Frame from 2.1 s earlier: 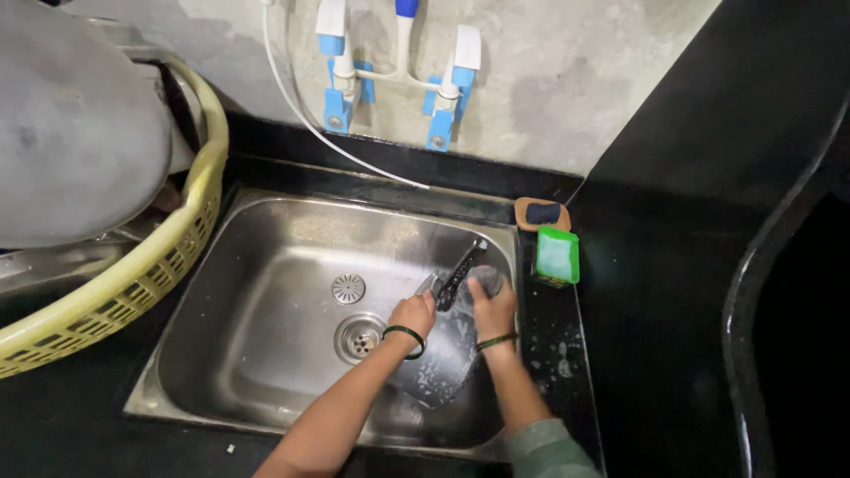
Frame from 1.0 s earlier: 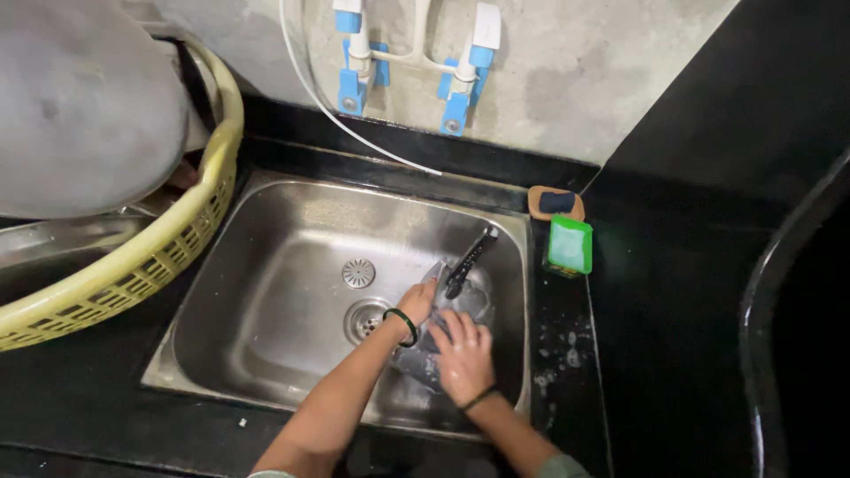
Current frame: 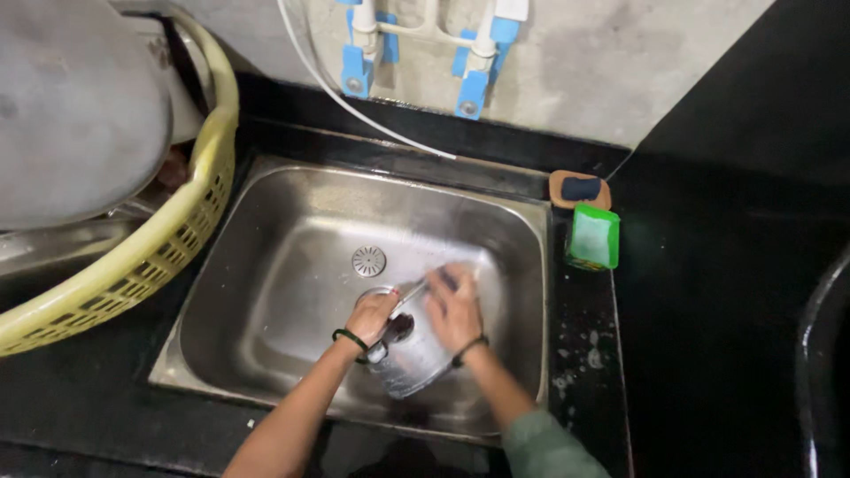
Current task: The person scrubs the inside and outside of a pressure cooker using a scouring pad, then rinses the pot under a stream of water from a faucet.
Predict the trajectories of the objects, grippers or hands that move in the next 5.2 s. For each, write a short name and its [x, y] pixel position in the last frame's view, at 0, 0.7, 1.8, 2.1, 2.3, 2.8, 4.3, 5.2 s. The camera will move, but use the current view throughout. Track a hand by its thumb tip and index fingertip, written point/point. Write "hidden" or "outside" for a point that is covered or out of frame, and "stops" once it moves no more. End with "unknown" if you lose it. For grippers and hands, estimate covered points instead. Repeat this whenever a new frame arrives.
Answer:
aluminium pressure cooker with black handle: [416, 345] [392, 351] [419, 310] [423, 288] [419, 309] [426, 302] [418, 316] [422, 311]
grey scouring pad: [448, 279] [396, 288] [461, 256] hidden hidden hidden hidden [470, 307]
left hand: [396, 302]/[394, 307] [358, 305]/[358, 329] [406, 290]/[399, 315] [411, 278]/[413, 294] [419, 286]/[419, 302] [420, 282]/[415, 298] [399, 289]/[392, 313] [459, 328]/[440, 322]
right hand: [425, 305]/[426, 274] [384, 322]/[389, 287] [449, 281]/[450, 268] [409, 320]/[428, 286] [433, 284]/[445, 264] [423, 316]/[444, 284] [408, 305]/[435, 262] [465, 314]/[475, 284]

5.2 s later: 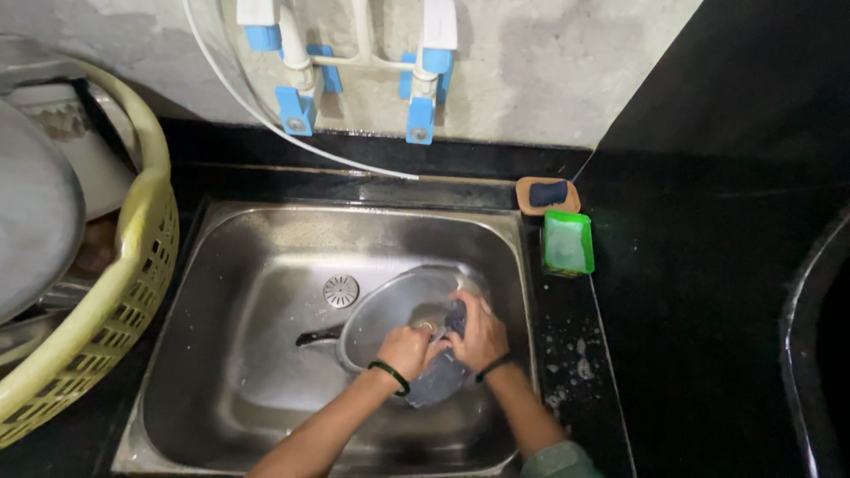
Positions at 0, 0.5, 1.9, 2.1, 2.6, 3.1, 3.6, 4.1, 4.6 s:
aluminium pressure cooker with black handle: [409, 329] [391, 326] [405, 342] [402, 340] [395, 334] [390, 340] [415, 307] [419, 322] [417, 333]
grey scouring pad: [457, 319] [457, 313] [477, 315] [474, 315] [458, 336] [462, 338] [425, 366] hidden hidden
left hand: [448, 342]/[429, 337] [428, 367]/[426, 352] [431, 367]/[422, 353] [431, 367]/[422, 354] [428, 376]/[432, 360] [435, 384]/[437, 360] [401, 294]/[408, 306] [409, 303]/[406, 307] [407, 329]/[404, 330]
right hand: [453, 327]/[459, 295] [437, 317]/[458, 309] [466, 318]/[467, 312] [472, 313]/[472, 309] [447, 349]/[462, 321] [450, 335]/[450, 336] [418, 364]/[426, 347] [437, 341]/[437, 311] [419, 334]/[418, 302]

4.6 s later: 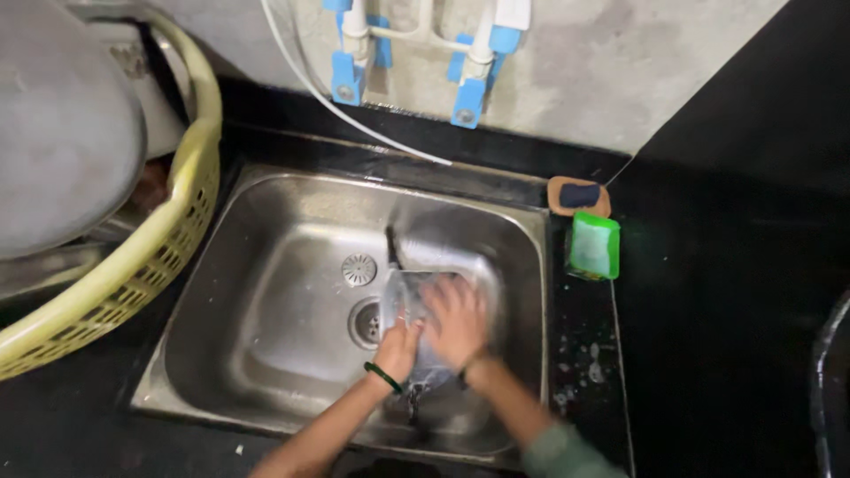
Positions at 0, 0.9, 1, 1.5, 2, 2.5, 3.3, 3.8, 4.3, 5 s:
aluminium pressure cooker with black handle: [425, 324] [422, 355] [412, 345] [420, 334] [423, 317] [413, 350] [433, 359] [431, 313] [420, 322] [426, 343]
grey scouring pad: hidden hidden hidden hidden [455, 266] hidden hidden hidden hidden [588, 245]
left hand: [416, 318]/[412, 320] [436, 407]/[446, 370] [447, 378]/[451, 344] [431, 355]/[438, 307] [415, 304]/[384, 272] [401, 359]/[375, 310] [417, 358]/[412, 310] [364, 307]/[362, 279] [429, 358]/[415, 298] [416, 374]/[451, 322]
right hand: [427, 325]/[430, 293] [467, 304]/[476, 304] [460, 306]/[476, 301] [488, 268]/[491, 272] [435, 287]/[441, 267] [399, 306]/[407, 282] [461, 290]/[466, 277] [488, 317]/[460, 309] [485, 299]/[450, 296] [572, 251]/[585, 235]

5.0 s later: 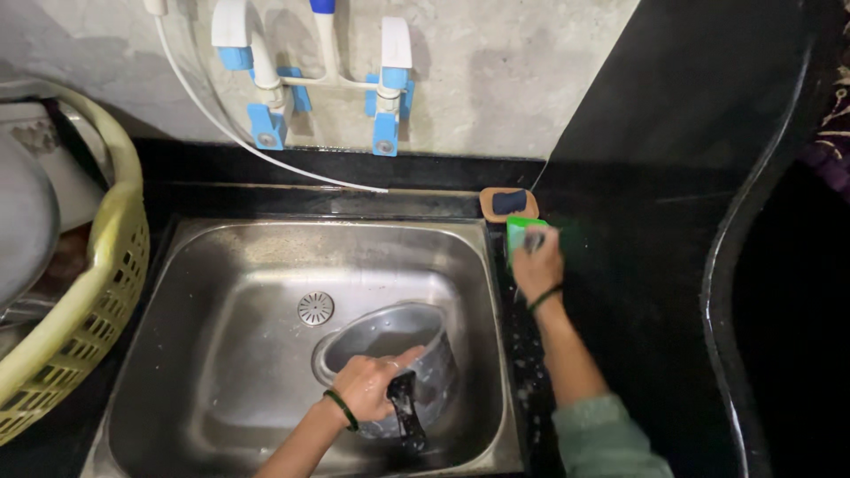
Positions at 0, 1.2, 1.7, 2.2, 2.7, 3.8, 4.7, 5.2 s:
aluminium pressure cooker with black handle: [392, 361] [391, 361] [392, 366] [396, 351] [406, 340] [400, 340] [408, 359] [396, 355]
grey scouring pad: [534, 242] [431, 276] [418, 290] [424, 373] hidden hidden [405, 303] hidden
left hand: [386, 394]/[413, 337] [374, 356]/[368, 323] [361, 366]/[363, 336] [358, 333]/[353, 311] [367, 318]/[365, 301] [353, 313]/[354, 311] [385, 313]/[385, 300] [372, 317]/[368, 298]
right hand: [520, 249]/[529, 232] [384, 301]/[385, 294] [402, 303]/[408, 291] [404, 394]/[420, 362] [395, 379]/[393, 383] [378, 364]/[368, 333] [408, 327]/[389, 326] [408, 307]/[400, 286]

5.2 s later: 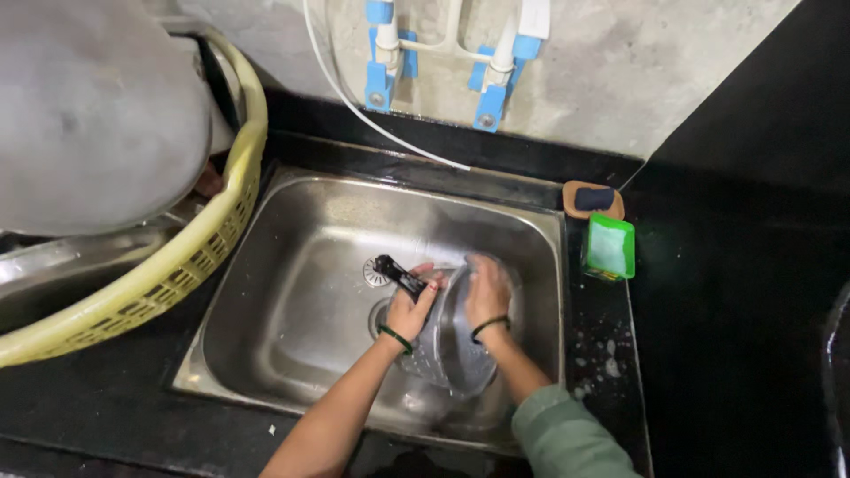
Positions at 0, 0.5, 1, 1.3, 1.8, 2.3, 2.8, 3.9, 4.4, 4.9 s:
aluminium pressure cooker with black handle: [449, 329] [461, 315] [472, 320] [447, 320] [429, 324] [435, 365] [451, 378] [479, 376] [472, 378] [462, 381]
left hand: [432, 289]/[430, 270] [440, 279]/[418, 266] [460, 287]/[453, 282] [408, 279]/[402, 280] [424, 213]/[423, 214] [499, 269]/[467, 220] [517, 319]/[521, 298] [550, 353]/[562, 337] [532, 336]/[547, 322] [533, 348]/[546, 330]
right hand: [467, 285]/[463, 263] [444, 323]/[439, 313] [428, 344]/[424, 348] [430, 367]/[436, 365] [414, 354]/[430, 354] [449, 359]/[459, 352] [458, 370]/[470, 335] [489, 370]/[480, 339] [482, 410]/[482, 377] [532, 363]/[518, 334]

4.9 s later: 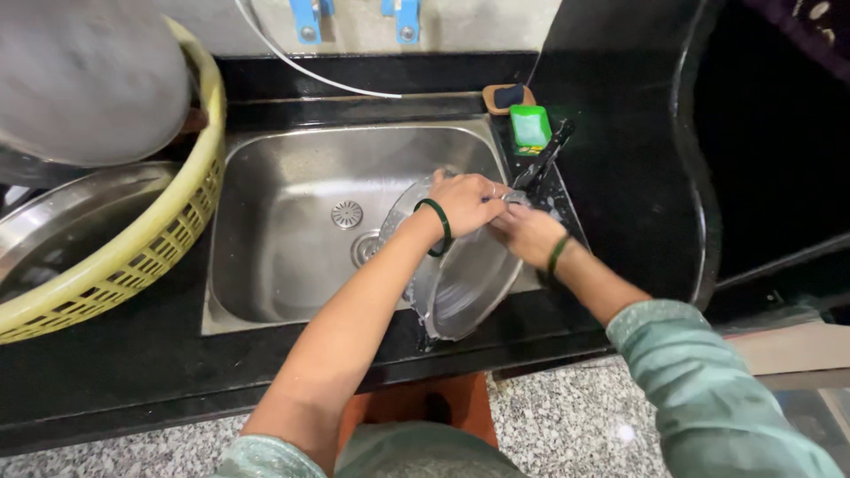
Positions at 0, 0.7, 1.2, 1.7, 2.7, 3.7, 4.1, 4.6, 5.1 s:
grey scouring pad: [511, 206] hidden hidden hidden [493, 187] hidden hidden hidden hidden
left hand: [501, 209]/[507, 199] [488, 210]/[495, 200] [485, 202]/[488, 195] [483, 199]/[485, 194] [459, 199]/[466, 188] [463, 220]/[492, 192] [451, 233]/[482, 198] [439, 229]/[471, 196] [436, 231]/[472, 195]
right hand: [504, 244]/[487, 226] [480, 310]/[453, 286] [480, 229]/[468, 224] [482, 271]/[460, 257] [491, 193]/[494, 171] [438, 258]/[452, 235] [426, 281]/[418, 268] [434, 254]/[436, 242] [430, 252]/[430, 242]

